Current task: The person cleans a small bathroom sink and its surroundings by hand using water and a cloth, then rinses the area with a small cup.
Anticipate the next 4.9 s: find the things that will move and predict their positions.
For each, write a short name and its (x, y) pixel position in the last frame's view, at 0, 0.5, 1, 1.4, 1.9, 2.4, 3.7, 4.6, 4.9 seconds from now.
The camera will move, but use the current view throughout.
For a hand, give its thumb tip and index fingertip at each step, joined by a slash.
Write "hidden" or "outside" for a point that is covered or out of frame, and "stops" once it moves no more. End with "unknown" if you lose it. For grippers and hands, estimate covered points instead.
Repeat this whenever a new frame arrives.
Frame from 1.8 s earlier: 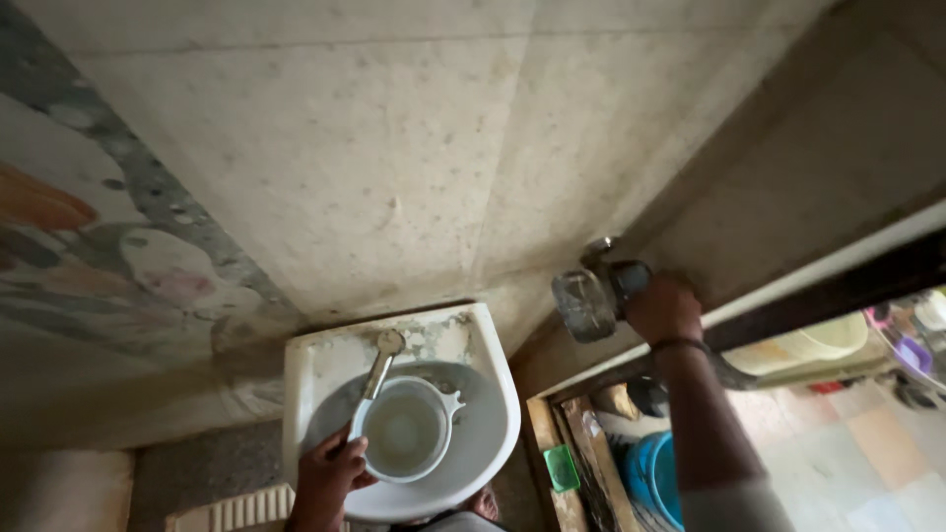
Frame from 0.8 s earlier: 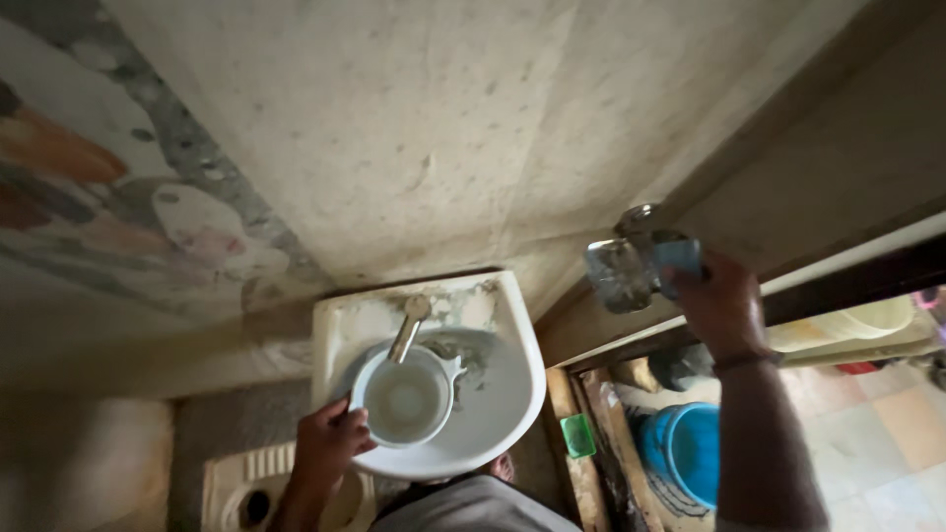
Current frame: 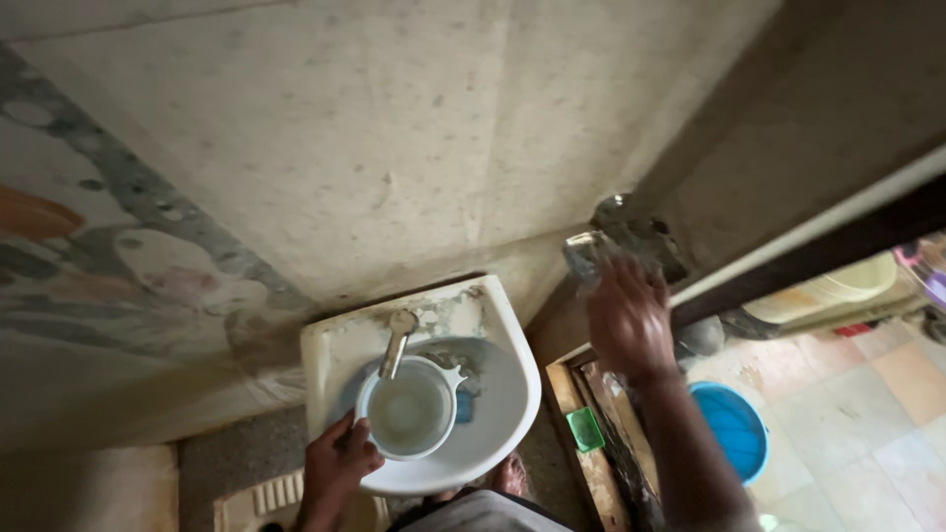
steel wool scrubber: hidden hidden (333, 449) (490, 328) (633, 278) (636, 276) (527, 316) (519, 312) (513, 321)
left hand: (367, 428)/(366, 412) (370, 424)/(369, 413) (359, 432)/(346, 423) (512, 345)/(503, 297) (635, 289)/(638, 261) (634, 293)/(635, 279) (529, 307)/(532, 302) (518, 306)/(521, 303) (516, 313)/(522, 307)
right hand: (591, 294)/(602, 270) (562, 294)/(585, 245) (591, 323)/(611, 273) (591, 303)/(618, 254) (636, 293)/(659, 259) (637, 279)/(656, 250) (622, 291)/(651, 252) (603, 289)/(633, 237) (589, 323)/(605, 266)

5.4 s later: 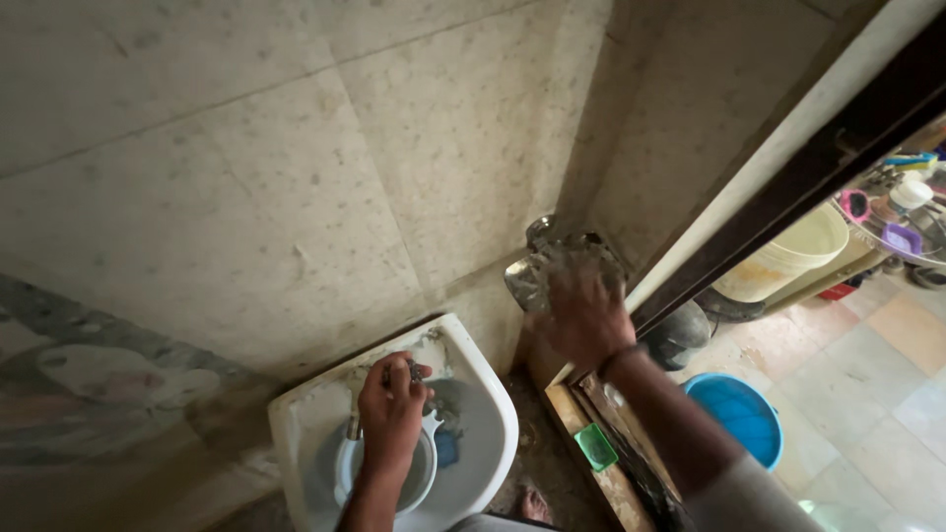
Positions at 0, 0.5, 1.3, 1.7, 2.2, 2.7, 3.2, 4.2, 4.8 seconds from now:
steel wool scrubber: (409, 375) (431, 370) (440, 375) (447, 387) (436, 400) (437, 403) (435, 394) stops
left hand: (405, 362)/(411, 356) (429, 361)/(435, 355) (432, 368)/(437, 360) (444, 380)/(449, 391) (437, 394)/(440, 398) (434, 395)/(440, 398) (431, 392)/(436, 396) (443, 390)/(444, 388) (433, 383)/(437, 388)
right hand: (528, 312)/(545, 262) (514, 282)/(554, 238) (536, 271)/(556, 220) (522, 280)/(543, 242) (506, 327)/(501, 262) (502, 325)/(503, 263) (493, 350)/(497, 279) (489, 335)/(503, 281) (552, 321)/(551, 264)

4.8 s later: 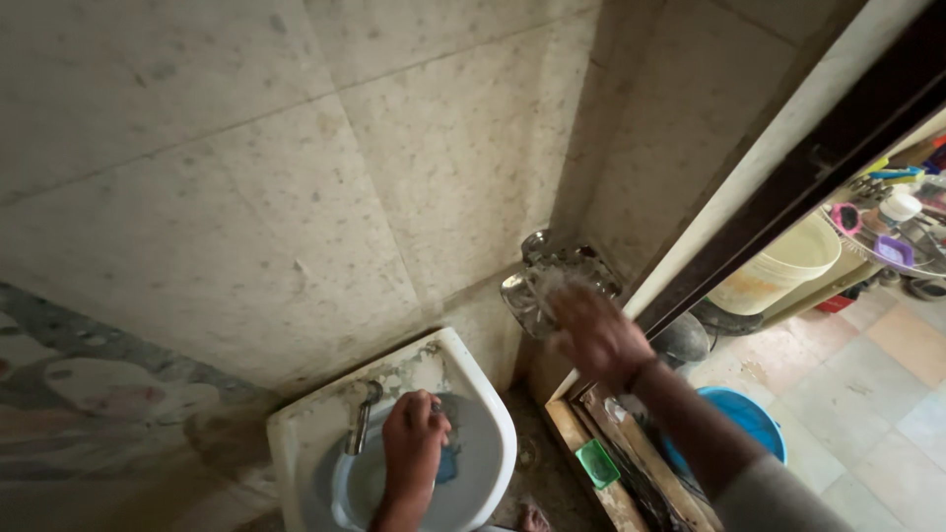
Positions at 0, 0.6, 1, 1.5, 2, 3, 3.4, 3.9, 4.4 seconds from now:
steel wool scrubber: (435, 408) (431, 409) (431, 408) (433, 413) (430, 415) (428, 422) (446, 419) (440, 425) (401, 444)
left hand: (433, 403)/(437, 408) (430, 401)/(438, 411) (429, 402)/(435, 405) (428, 405)/(439, 418) (426, 410)/(433, 411) (430, 414)/(434, 417) (446, 412)/(448, 408) (441, 421)/(441, 416) (399, 435)/(407, 437)
right hand: (548, 340)/(546, 285) (498, 306)/(511, 284) (517, 295)/(553, 251) (518, 296)/(556, 274) (529, 327)/(536, 279) (501, 319)/(519, 278) (518, 223)/(544, 225) (529, 204)/(520, 213) (518, 282)/(531, 259)

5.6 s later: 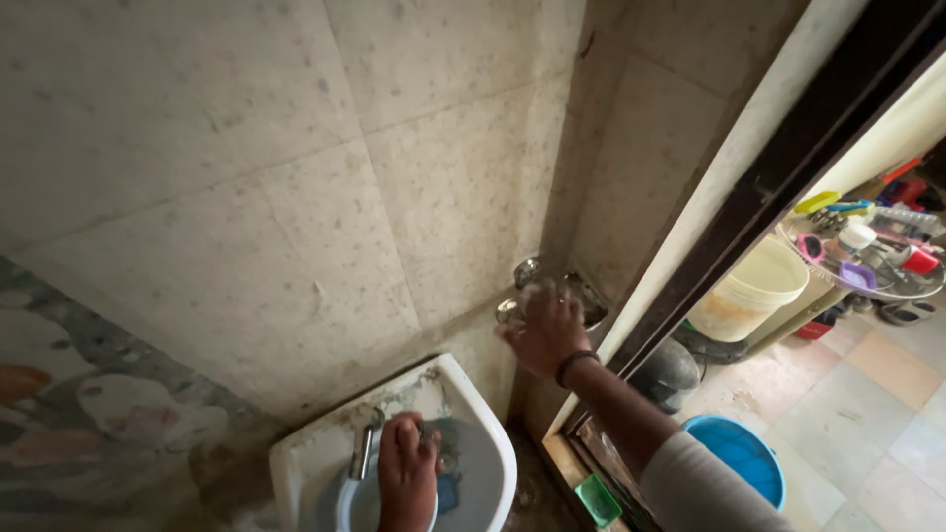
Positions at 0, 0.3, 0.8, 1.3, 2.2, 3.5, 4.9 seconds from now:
steel wool scrubber: (424, 432) (416, 417) (424, 421) (430, 432) (435, 451) (428, 457) (433, 458)
left hand: (421, 428)/(424, 419) (433, 427)/(423, 402) (436, 424)/(434, 411) (429, 428)/(429, 417) (425, 440)/(438, 456) stops
right hand: (496, 340)/(526, 294) (509, 360)/(519, 319) (541, 356)/(556, 335) (514, 326)/(551, 316) (495, 337)/(523, 301) (516, 354)/(521, 315) (537, 333)/(547, 294)

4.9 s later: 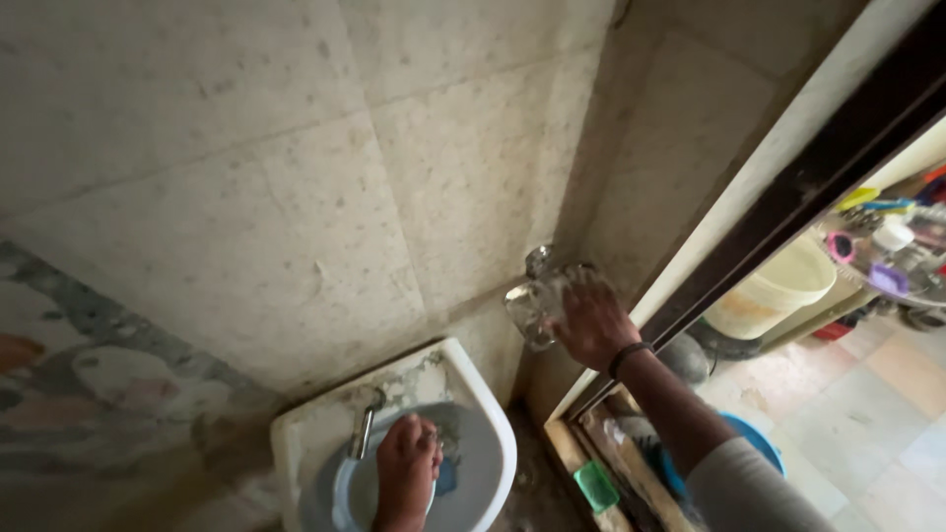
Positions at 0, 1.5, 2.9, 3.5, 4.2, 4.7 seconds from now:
steel wool scrubber: (429, 434) (482, 365) (462, 380) (455, 393) (410, 412) (412, 411)
left hand: (425, 422)/(433, 431) (478, 357)/(484, 354) (462, 376)/(468, 374) (447, 381)/(460, 387) (408, 407)/(413, 401) (410, 404)/(418, 403)
right hand: (547, 323)/(563, 284) (520, 341)/(536, 294) (538, 356)/(550, 336) (518, 338)/(567, 355) (501, 364)/(514, 316) (579, 317)/(557, 320)

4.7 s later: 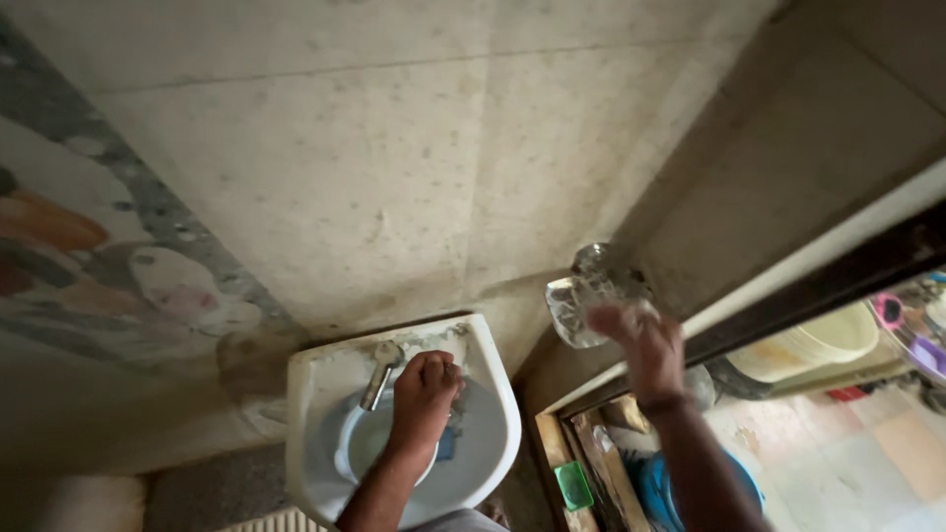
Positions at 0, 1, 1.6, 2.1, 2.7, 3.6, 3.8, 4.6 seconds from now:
steel wool scrubber: (449, 372) (462, 376) (470, 375) (577, 344) (609, 308) (602, 286) (647, 280) (616, 262)
left hand: (448, 365)/(456, 366) (460, 371)/(465, 365) (467, 366)/(473, 366) (533, 331)/(554, 325) (462, 357)/(478, 355) (478, 366)/(490, 363) (478, 354)/(492, 354) (533, 336)/(547, 332)
right hand: (634, 311)/(607, 311) (614, 381)/(632, 332) (630, 357)/(618, 307) (577, 359)/(574, 328) (585, 335)/(592, 295) (558, 305)/(585, 300) (609, 309)/(614, 271) (575, 271)/(601, 270)

